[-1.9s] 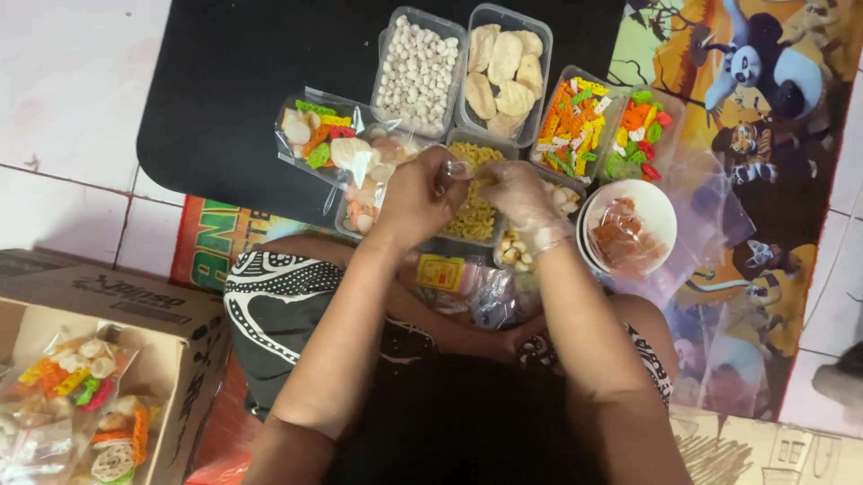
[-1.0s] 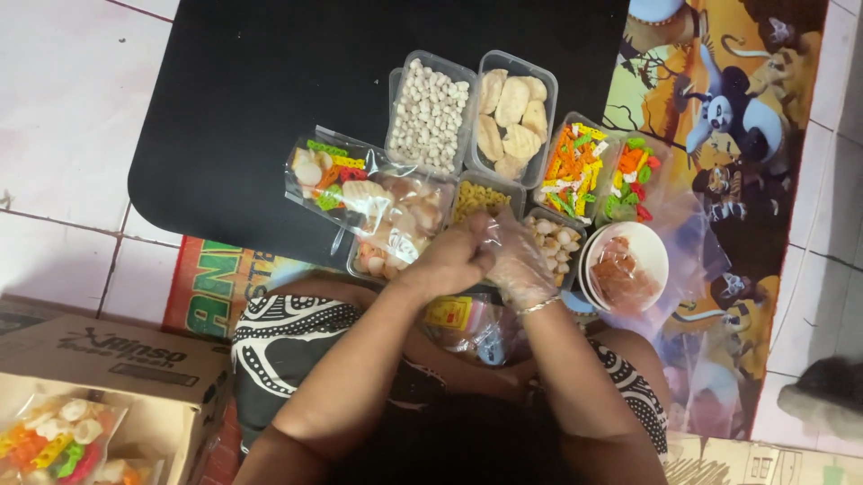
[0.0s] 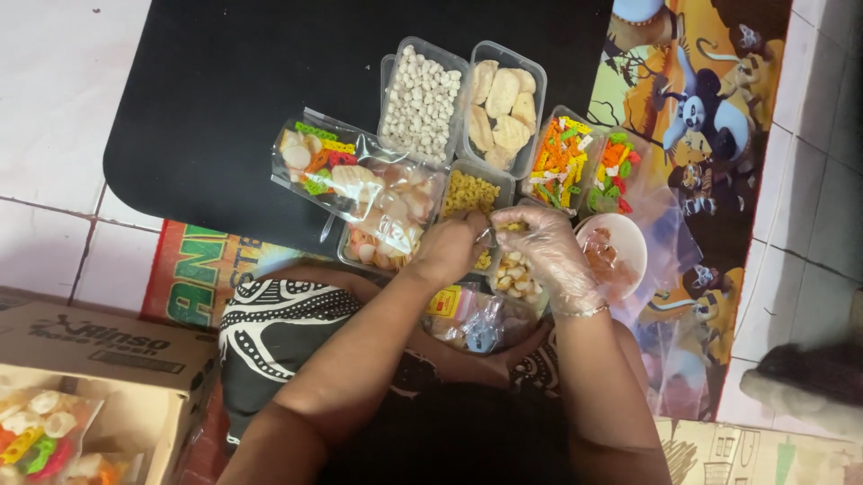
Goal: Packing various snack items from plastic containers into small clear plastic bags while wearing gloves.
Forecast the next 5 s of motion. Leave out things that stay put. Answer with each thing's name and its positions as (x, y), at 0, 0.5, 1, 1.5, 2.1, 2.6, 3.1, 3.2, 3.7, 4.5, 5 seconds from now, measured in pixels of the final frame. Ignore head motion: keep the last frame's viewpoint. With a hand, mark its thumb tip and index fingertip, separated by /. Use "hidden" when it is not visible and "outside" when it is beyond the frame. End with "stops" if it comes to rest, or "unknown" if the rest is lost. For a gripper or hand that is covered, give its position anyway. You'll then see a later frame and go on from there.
left hand: (483, 243)/(476, 234) (491, 245)/(482, 233) (488, 244)/(484, 230) (493, 238)/(489, 221) (484, 231)/(481, 217) (485, 239)/(479, 227) (482, 242)/(477, 225) (484, 240)/(476, 226) (483, 232)/(477, 215) (490, 239)/(484, 222) (492, 241)/(483, 222)
right hand: (500, 238)/(497, 221) (501, 239)/(496, 223) (508, 238)/(499, 226) (508, 240)/(496, 230) (491, 234)/(489, 221) (494, 237)/(495, 216) (494, 236)/(490, 219) (495, 235)/(490, 219) (472, 215)/(471, 213) (499, 238)/(495, 223) (488, 234)/(487, 217)

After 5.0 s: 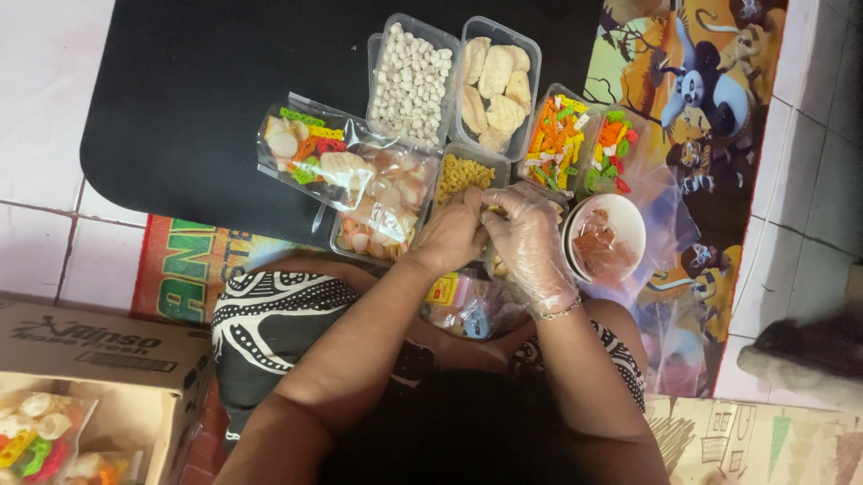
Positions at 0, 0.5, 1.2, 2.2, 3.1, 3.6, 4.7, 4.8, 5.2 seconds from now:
small clear bag for yellow macaroni: (481, 221) (481, 221) (480, 219) (495, 211) (514, 230) (507, 233) (498, 233) stops
left hand: (486, 226)/(476, 205) (483, 226)/(476, 206) (484, 229)/(477, 208) (496, 234)/(496, 204) (507, 251)/(516, 217) (509, 255)/(515, 231) (507, 222)/(510, 213) stops
right hand: (483, 219)/(482, 201) (481, 220)/(479, 208) (485, 214)/(482, 209) (508, 217)/(511, 213) (531, 233)/(534, 226) (512, 241)/(513, 229) (520, 221)/(529, 203) (517, 220)/(524, 206) (511, 226)/(515, 222)

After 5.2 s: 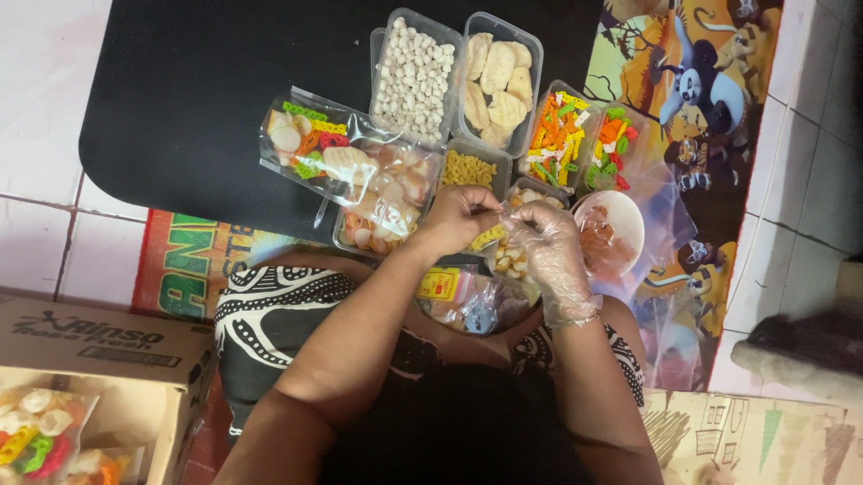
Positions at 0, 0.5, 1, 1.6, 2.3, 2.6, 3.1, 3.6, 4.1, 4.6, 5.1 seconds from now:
small clear bag for yellow macaroni: (491, 229) (493, 228) (491, 227) (492, 229) (492, 236) (491, 239) (491, 228) (492, 228) (492, 229) (503, 219) (530, 209)
left hand: (498, 221)/(502, 214) (499, 220)/(502, 211) (497, 214)/(501, 206) (496, 218)/(499, 214) (494, 230)/(496, 222) (495, 233)/(496, 227) (495, 215)/(497, 212) (495, 214)/(497, 214) (494, 214)/(498, 214) (510, 238)/(504, 223) (502, 247)/(499, 239)
right hand: (505, 223)/(509, 220) (512, 223)/(515, 223) (505, 225)/(507, 219) (499, 222)/(504, 219) (506, 215)/(510, 209) (509, 211)/(505, 221) (499, 227)/(495, 218) (501, 225)/(498, 218) (494, 232)/(497, 222) (521, 216)/(519, 220) (559, 206)/(560, 206)

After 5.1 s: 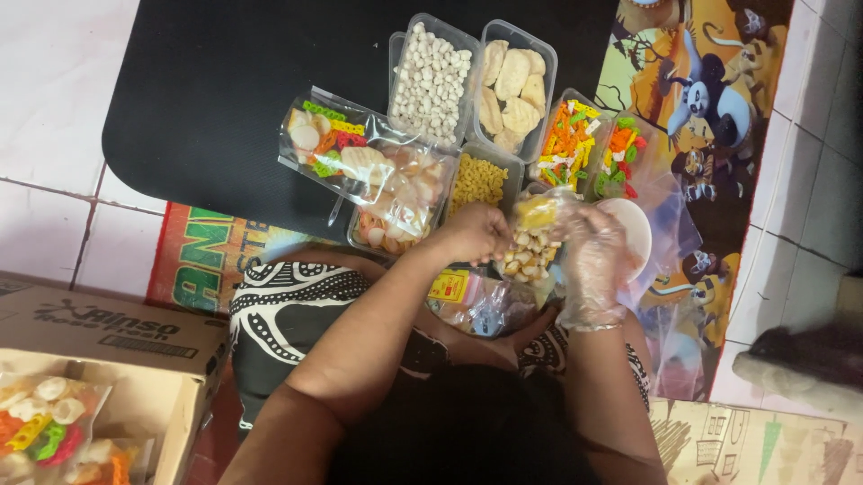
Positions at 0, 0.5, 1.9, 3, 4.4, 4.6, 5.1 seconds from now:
small clear bag for yellow macaroni: (538, 213) (521, 204) hidden hidden hidden hidden hidden
left hand: (509, 250)/(505, 242) (499, 212)/(503, 213) (488, 171)/(479, 173) (490, 182)/(482, 181) (489, 189)/(479, 187) (488, 189)/(480, 187) (510, 237)/(504, 217)
right hand: (567, 211)/(568, 211) (531, 206)/(531, 206) (459, 304)/(467, 289) (464, 306)/(467, 277) (467, 307)/(473, 295) (468, 295)/(468, 287) (469, 281)/(473, 272)

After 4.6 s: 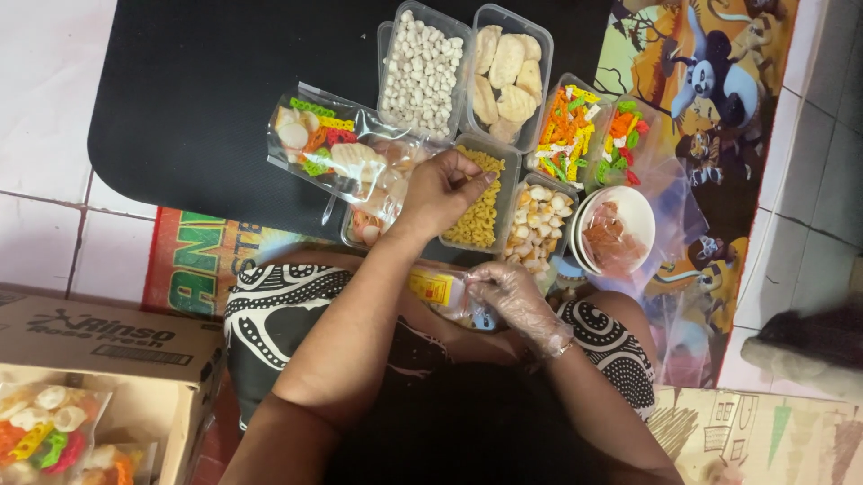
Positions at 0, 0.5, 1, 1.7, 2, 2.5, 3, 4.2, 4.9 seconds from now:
pack of small plastic bags with yellow label: (442, 288) (446, 276) (448, 281) (465, 281) (457, 280) (443, 278) (440, 278) (659, 422) outside
left hand: (488, 182)/(479, 180) (510, 232)/(504, 210) (483, 290)/(499, 247) (468, 272)/(471, 264) (466, 267)/(464, 263) (447, 257)/(461, 249) (459, 254)/(472, 238) (536, 363)/(541, 349) (544, 367)/(551, 362)
right hand: (471, 290)/(471, 281) (472, 276)/(475, 266) (475, 272)/(480, 267) (491, 263)/(494, 261) (474, 279)/(476, 264) (461, 273)/(460, 266) (438, 280)/(449, 275) (588, 358)/(599, 347) (597, 378)/(609, 381)

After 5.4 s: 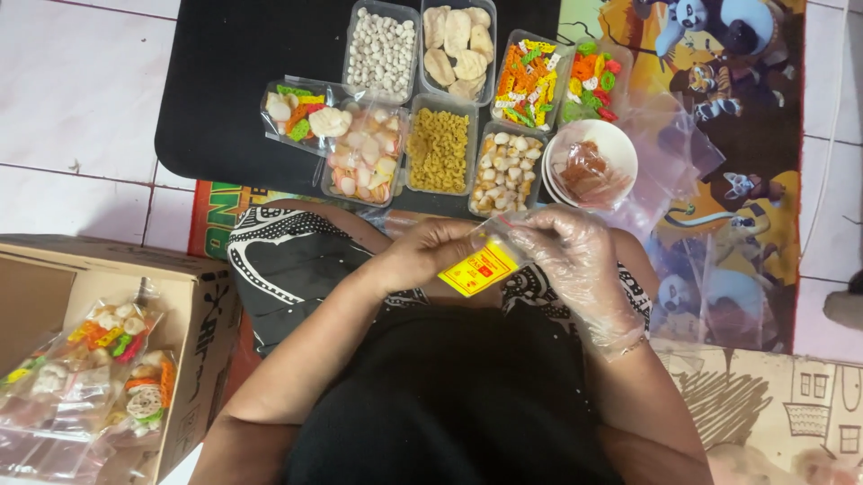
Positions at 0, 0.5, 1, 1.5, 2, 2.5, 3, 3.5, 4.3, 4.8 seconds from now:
pack of small plastic bags with yellow label: (481, 263) (444, 220) (429, 218) (438, 243) stops
small empty clear plastic bag: hidden hidden hidden (447, 233) (460, 247) (465, 238) (479, 238) (473, 242) (451, 229) (465, 232)
left hand: (480, 255)/(497, 248) (422, 207)/(434, 203) (401, 203)/(401, 202) (381, 218)/(371, 214) (390, 229)/(382, 230) (459, 236)/(457, 230) (468, 232)/(467, 213) (482, 218)/(473, 225) (430, 197)/(437, 196) (456, 213)/(453, 201)
right hand: (512, 231)/(524, 228) (471, 233)/(475, 234) (456, 231)/(462, 241) (455, 233)/(453, 236) (462, 235)/(458, 233) (472, 218)/(472, 216) (496, 244)/(510, 244) (492, 248)/(494, 254) (478, 266)/(486, 255) (475, 258)/(466, 234)

